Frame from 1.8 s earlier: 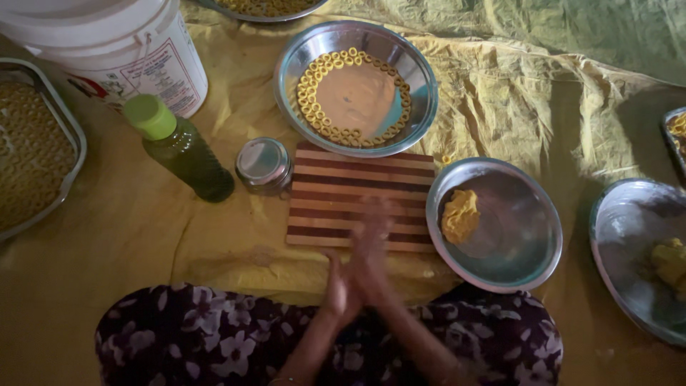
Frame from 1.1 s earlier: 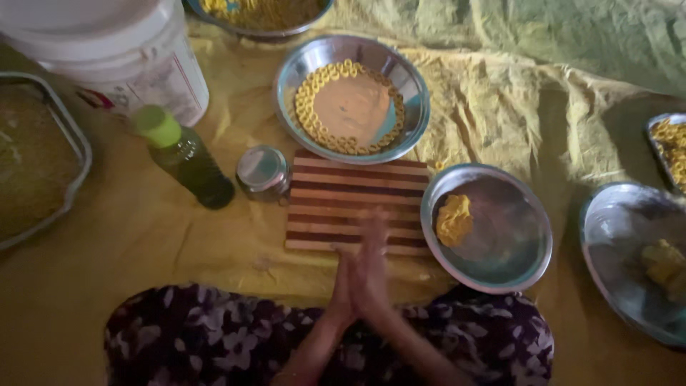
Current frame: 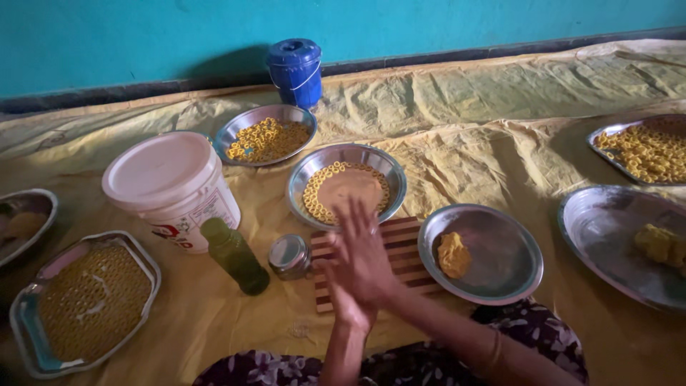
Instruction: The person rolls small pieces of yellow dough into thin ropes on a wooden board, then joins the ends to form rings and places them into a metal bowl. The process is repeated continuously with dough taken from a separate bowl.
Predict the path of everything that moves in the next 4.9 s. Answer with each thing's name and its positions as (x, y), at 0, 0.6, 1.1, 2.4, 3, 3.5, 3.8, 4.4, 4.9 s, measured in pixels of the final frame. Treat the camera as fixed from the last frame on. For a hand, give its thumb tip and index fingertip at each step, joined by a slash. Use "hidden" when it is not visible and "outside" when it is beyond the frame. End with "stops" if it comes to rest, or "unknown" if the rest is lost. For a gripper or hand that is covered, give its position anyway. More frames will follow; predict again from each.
small piece of yellow dough: hidden (352, 267) (341, 279) hidden hidden hidden hidden hidden hidden
left hand: (315, 262)/(346, 232) (307, 261)/(342, 233) (306, 268)/(337, 239) (314, 283)/(341, 256) (316, 282)/(331, 257) (305, 287)/(325, 259) (303, 289)/(329, 262) (307, 281)/(324, 253) (306, 287)/(328, 262)
right hand: (326, 245)/(338, 198) (330, 210)/(343, 185) (322, 225)/(331, 197) (322, 269)/(328, 246) (318, 278)/(325, 251) (303, 282)/(317, 242) (313, 263)/(323, 229) (307, 263)/(316, 233) (312, 265)/(319, 238)

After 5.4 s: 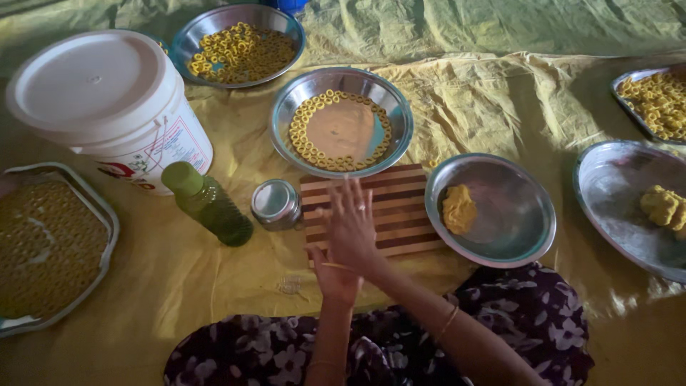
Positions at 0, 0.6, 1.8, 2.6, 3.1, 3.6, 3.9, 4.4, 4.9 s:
small piece of yellow dough: (338, 267) hidden (343, 270) (390, 245) (392, 242) (385, 246) (386, 247) (389, 244) (391, 243)
left hand: (306, 247)/(332, 218) (305, 251)/(331, 220) (293, 245)/(324, 207) (376, 243)/(387, 249) (384, 255)/(384, 256) (378, 247)/(377, 245) (383, 248)/(382, 245) (389, 248)/(385, 237) (392, 247)/(388, 242)
right hand: (315, 229)/(324, 197) (311, 238)/(323, 206) (368, 253)/(352, 260) (399, 240)/(401, 234) (402, 237)/(403, 229) (394, 250)/(396, 243) (395, 248)/(397, 243) stops

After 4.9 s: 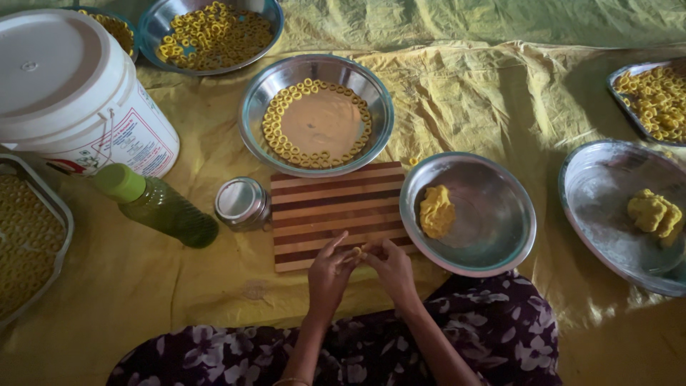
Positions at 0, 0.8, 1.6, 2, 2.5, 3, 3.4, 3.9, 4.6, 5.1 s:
small piece of yellow dough: (358, 251) (346, 246) (339, 246) (335, 249) (333, 250) (337, 248) (333, 202) hidden hidden hidden
left hand: (358, 256)/(356, 250) (338, 249)/(345, 241) (326, 247)/(339, 241) (330, 248)/(336, 245) (331, 250)/(337, 243) (332, 249)/(339, 246) (334, 203)/(332, 198) (346, 145)/(344, 145) (339, 145)/(345, 146) (325, 240)/(322, 227)
right hand: (363, 253)/(366, 251) (371, 249)/(374, 245) (371, 253)/(372, 247) (369, 252)/(371, 248) (370, 254)/(371, 247) (368, 256)/(371, 249) (367, 250)/(366, 244) (357, 243)/(358, 238) (359, 237)/(357, 236) (361, 239)/(359, 230)

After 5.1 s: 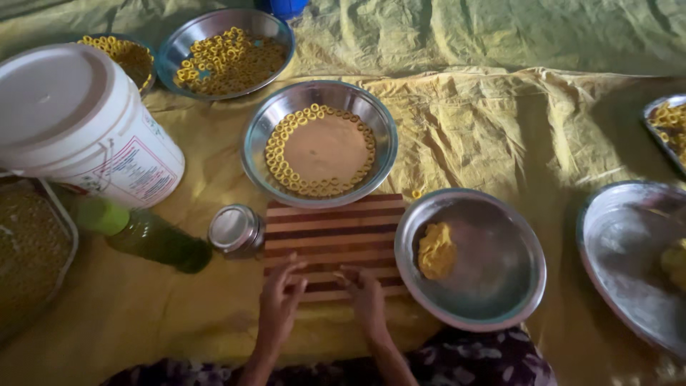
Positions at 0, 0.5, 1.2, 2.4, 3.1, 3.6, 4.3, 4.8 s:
small piece of yellow dough: hidden hidden hidden hidden hidden hidden (431, 280) (334, 310)
left hand: (303, 280)/(302, 266) (279, 297)/(283, 295) (277, 296)/(284, 291) (278, 293)/(288, 293) (278, 294)/(286, 290) (278, 294)/(285, 289) (279, 298)/(288, 292) (285, 298)/(304, 291)
right hand: (344, 278)/(342, 268) (441, 253)/(440, 240) (441, 268)/(441, 261) (427, 266)/(446, 261) (441, 266)/(447, 261) (439, 270)/(441, 269) (444, 280)/(438, 272) (340, 327)/(341, 315)

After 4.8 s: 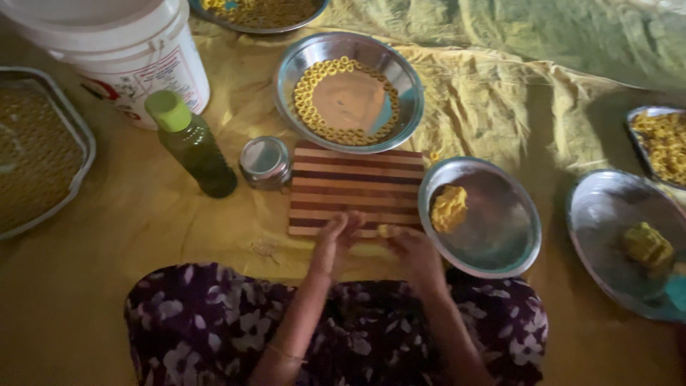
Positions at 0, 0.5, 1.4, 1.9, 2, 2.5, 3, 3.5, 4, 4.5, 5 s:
small piece of yellow dough: (385, 231) hidden hidden hidden hidden hidden hidden (362, 258) hidden hidden hidden
left hand: (344, 214)/(356, 213) (332, 221)/(340, 204) (356, 239)/(370, 218) (346, 231)/(367, 213) (352, 234)/(366, 212) (342, 226)/(363, 211) (341, 222)/(381, 216) (332, 222)/(380, 218) (337, 223)/(366, 207) (340, 225)/(365, 211) (338, 224)/(364, 215)
right hand: (391, 244)/(389, 237) (344, 253)/(343, 242) (348, 231)/(366, 205) (337, 230)/(355, 210) (337, 222)/(347, 195) (346, 221)/(364, 199) (357, 208)/(374, 181) (371, 200)/(383, 176) (335, 225)/(350, 197) (337, 218)/(353, 193) (357, 219)/(374, 193)

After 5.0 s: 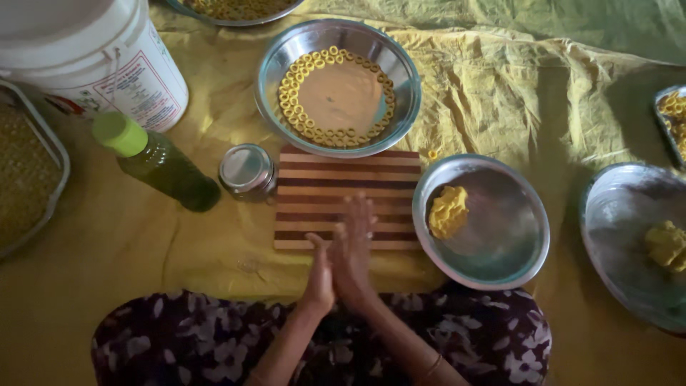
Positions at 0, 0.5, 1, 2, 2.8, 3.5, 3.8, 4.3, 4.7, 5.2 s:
small piece of yellow dough: hidden hidden hidden (392, 285) (387, 290) (376, 286) (372, 285) (386, 289) hidden hidden
left hand: (314, 239)/(345, 225) (429, 225)/(404, 198) (461, 229)/(438, 202) (365, 250)/(406, 229) (343, 248)/(404, 230) (359, 260)/(374, 223) (328, 246)/(383, 226) (346, 254)/(392, 229) (338, 257)/(376, 229) (360, 266)/(377, 225)
right hand: (328, 237)/(348, 207) (402, 226)/(393, 200) (451, 235)/(434, 203) (416, 229)/(444, 200) (415, 220)/(426, 200) (343, 245)/(370, 218) (396, 232)/(425, 200) (403, 233)/(432, 199) (375, 249)/(403, 209) (349, 280)/(359, 231)

